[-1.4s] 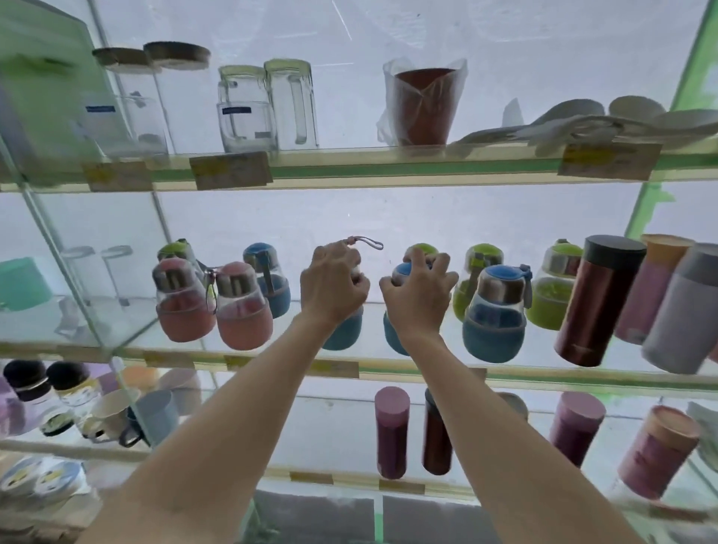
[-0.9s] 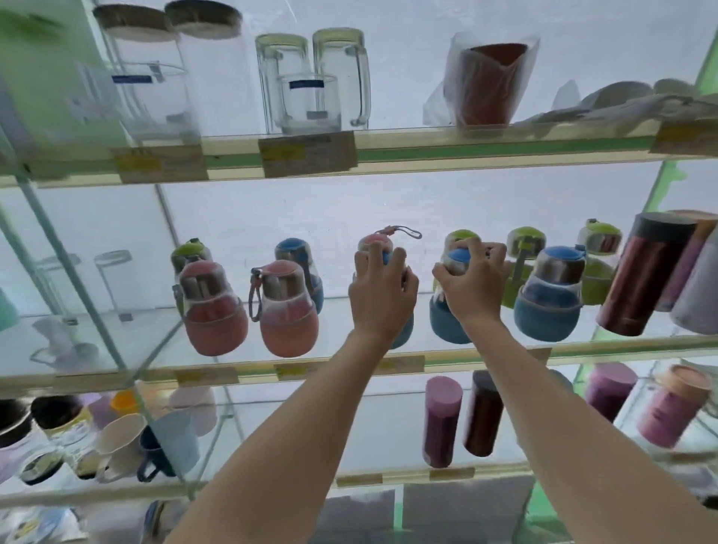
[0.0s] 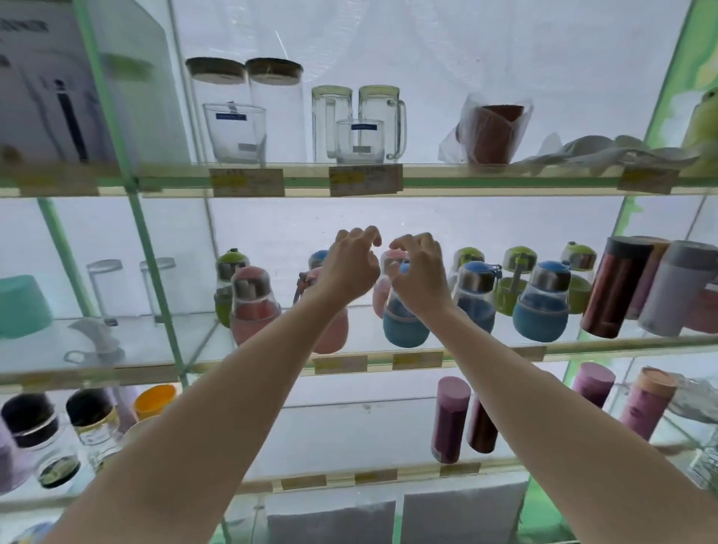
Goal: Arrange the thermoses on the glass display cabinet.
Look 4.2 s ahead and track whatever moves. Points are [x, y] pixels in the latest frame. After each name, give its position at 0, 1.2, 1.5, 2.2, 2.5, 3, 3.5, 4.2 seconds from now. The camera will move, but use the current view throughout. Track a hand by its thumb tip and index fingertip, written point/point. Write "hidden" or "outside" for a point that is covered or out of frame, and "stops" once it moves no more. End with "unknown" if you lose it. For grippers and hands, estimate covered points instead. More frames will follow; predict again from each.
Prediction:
small pink-sleeved glass bottle: [254, 306] [267, 319] [271, 318] [313, 464] [326, 454] [328, 427] [329, 431] [327, 434]
small pink-sleeved glass bottle: [326, 317] [328, 316] [331, 316] [379, 468] [377, 452] [366, 426] [368, 431] [370, 431]
left hand: [366, 254]/[377, 243] [280, 298]/[268, 270] [292, 299]/[276, 265] [339, 455]/[307, 412] [344, 446]/[321, 415] [341, 422]/[323, 392] [342, 433]/[320, 402] [363, 396]/[348, 383]
right hand: [394, 264]/[393, 249] [309, 305]/[335, 268] [314, 299]/[346, 261] [365, 467]/[370, 410] [361, 444]/[374, 403] [355, 422]/[368, 390] [358, 429]/[375, 392] [410, 410]/[413, 377]

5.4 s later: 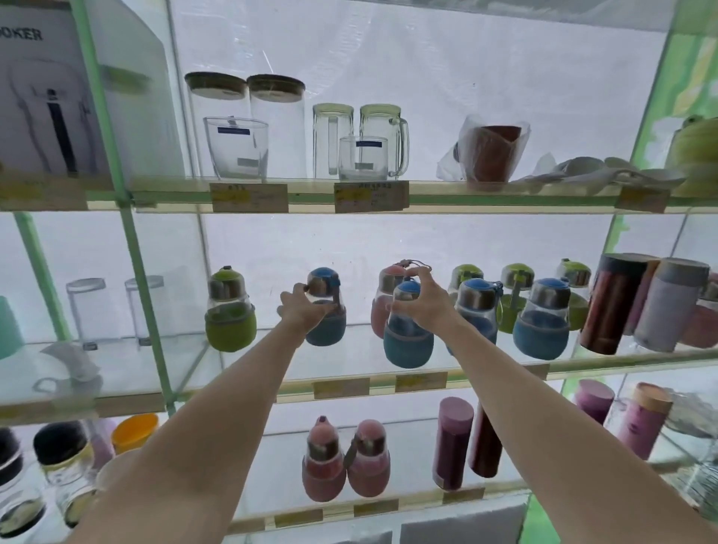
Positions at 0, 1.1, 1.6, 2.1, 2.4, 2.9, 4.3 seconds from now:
small pink-sleeved glass bottle: [387, 302] [387, 302] [387, 302] [405, 299] [407, 303] [414, 315] [364, 406]
small blue-sleeved glass bottle: [408, 324] [374, 325] [376, 326] [376, 326] [376, 326] [367, 328] [368, 324]
small blue-sleeved glass bottle: [324, 307] [353, 303] stops
left hand: [339, 305]/[308, 289] [345, 289]/[348, 298] [369, 264]/[351, 258] [374, 270]/[361, 265] [385, 267]/[364, 261] [388, 292]/[376, 279] [323, 346]/[320, 337]
right hand: [384, 301]/[407, 272] [354, 298]/[371, 276] [402, 278]/[406, 264] [383, 294]/[398, 265] [388, 293]/[400, 267] [398, 303]/[405, 273] [347, 387]/[379, 337]

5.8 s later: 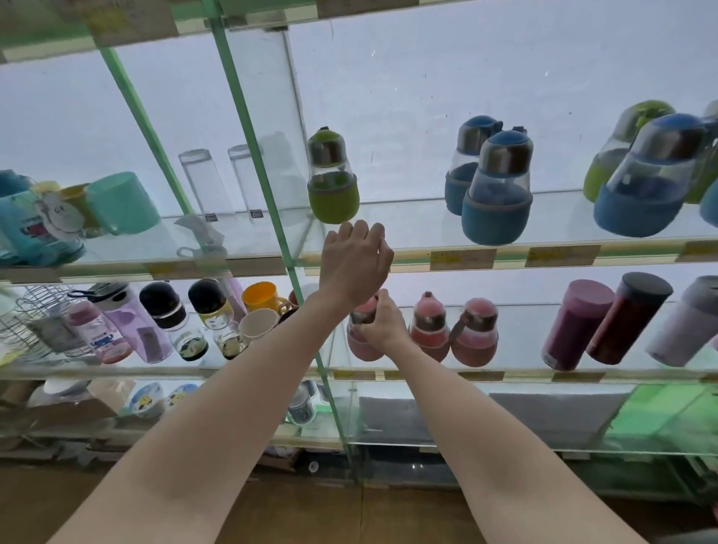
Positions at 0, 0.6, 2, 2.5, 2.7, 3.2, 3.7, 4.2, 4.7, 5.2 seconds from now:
small pink-sleeved glass bottle: [366, 330] [363, 330] [375, 311] stops
small blue-sleeved glass bottle: [648, 177] [648, 177] [648, 177] [647, 181] [643, 179] [610, 183] [538, 176] [531, 163] [538, 160] [549, 146]
small blue-sleeved glass bottle: [710, 202] [710, 202] [710, 202] outside [710, 179] [655, 186] [590, 183] [574, 178] [580, 176] [580, 182]
left hand: [380, 240]/[372, 239] [379, 240]/[370, 243] [625, 219]/[615, 199] [711, 168]/[659, 131] [704, 162]/[649, 143] [657, 169]/[607, 156] [567, 174]/[515, 148] [553, 159]/[514, 140] [566, 160]/[523, 150] [563, 143]/[559, 139]
right hand: [351, 328]/[368, 299] [352, 325]/[366, 297] [693, 246]/[703, 242] outside outside [678, 180]/outside [609, 186]/[662, 150] [584, 187]/[630, 155] [592, 190]/[619, 167] [590, 195]/[623, 183]

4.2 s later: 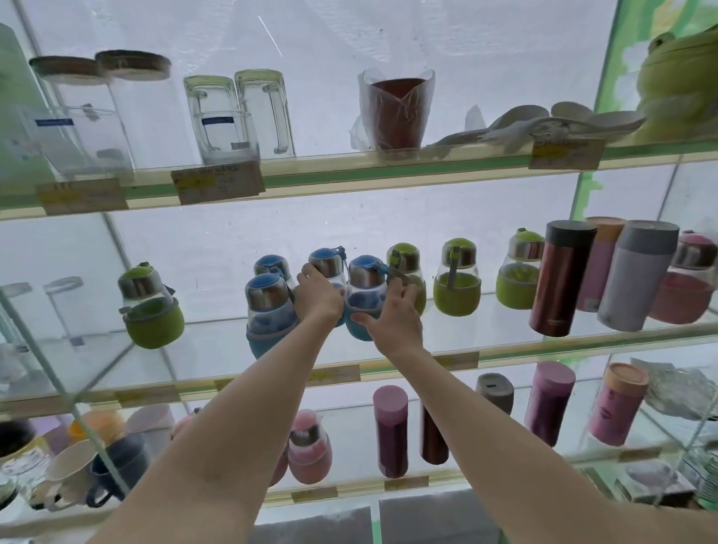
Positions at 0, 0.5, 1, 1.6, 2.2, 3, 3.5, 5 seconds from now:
small blue-sleeved glass bottle: [366, 297] [365, 298] [347, 309] [328, 314] stops
small green-sleeved glass bottle: [405, 277] [405, 277] [405, 277] [405, 277] [405, 277] [414, 281] [411, 285] [415, 293]
left hand: [339, 285]/[309, 270] [338, 289]/[312, 280] [313, 283]/[315, 278] [314, 273]/[319, 261] [384, 271]/[387, 250] [435, 279]/[401, 266] [433, 279]/[388, 268] [441, 289]/[404, 274]
right hand: [354, 311]/[386, 284] [354, 314]/[383, 292] [342, 323]/[371, 311] [336, 330]/[349, 319] [396, 308]/[406, 296] [440, 277]/[474, 263] [439, 281]/[476, 268] [444, 289]/[476, 272]

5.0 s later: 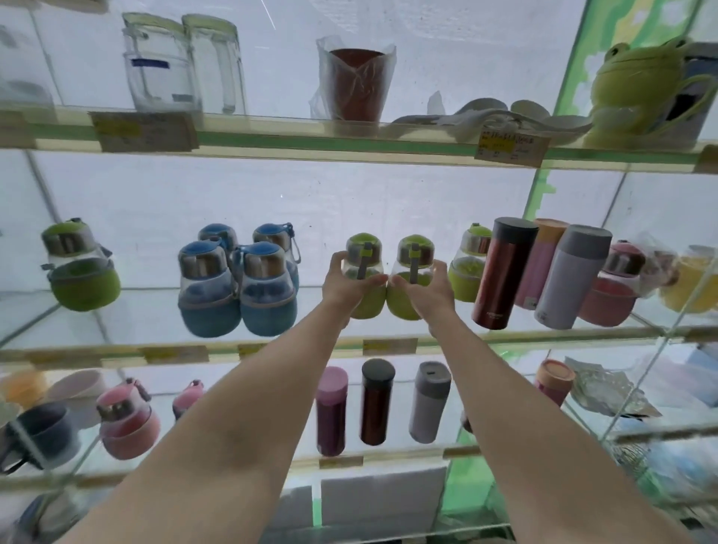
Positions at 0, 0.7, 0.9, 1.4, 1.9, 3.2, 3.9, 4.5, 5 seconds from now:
small green-sleeved glass bottle: [363, 276] [266, 291] [191, 293] [80, 284] [79, 290] [56, 289] stops
small green-sleeved glass bottle: [412, 277] [314, 297] [238, 300] [115, 284] [121, 280] [140, 263] stops
left hand: [389, 274]/[356, 256] [266, 294]/[238, 259] [172, 302]/[155, 266] [52, 285]/[29, 259] [66, 279]/[30, 268] [30, 316]/[6, 316] [318, 300]/[312, 303] [470, 280]/[461, 272] [485, 278]/[458, 249]
right hand: [393, 275]/[427, 262] [288, 295]/[342, 268] [209, 301]/[270, 274] [85, 285]/[152, 254] [96, 283]/[143, 263] [83, 311]/[115, 297] [361, 309]/[375, 304] [494, 281]/[527, 279] [488, 281]/[511, 269]

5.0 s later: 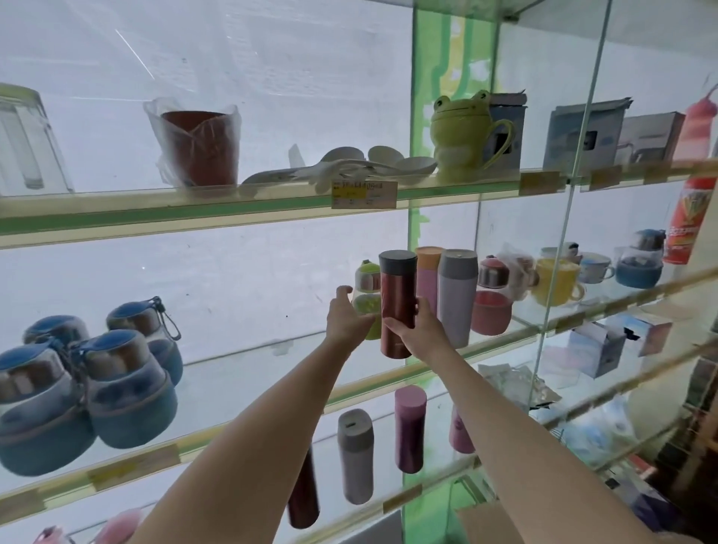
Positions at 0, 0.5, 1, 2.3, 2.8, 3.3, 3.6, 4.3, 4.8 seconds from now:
small green-sleeved glass bottle: [367, 299] [368, 300] [367, 300] [310, 334] [240, 364] outside outside outside outside
dark red steel thermos with black lid: [397, 304] [397, 302] [397, 301] [347, 293] stops
left hand: [381, 315]/[352, 290] [382, 298]/[356, 292] [386, 297]/[358, 286] [333, 328]/[304, 310] [258, 340]/[231, 329] outside outside outside outside
right hand: [385, 318]/[404, 300] [386, 316]/[404, 298] [387, 315]/[405, 297] [337, 323]/[349, 326] [286, 340]/[283, 364] [84, 412]/[80, 420] outside outside outside

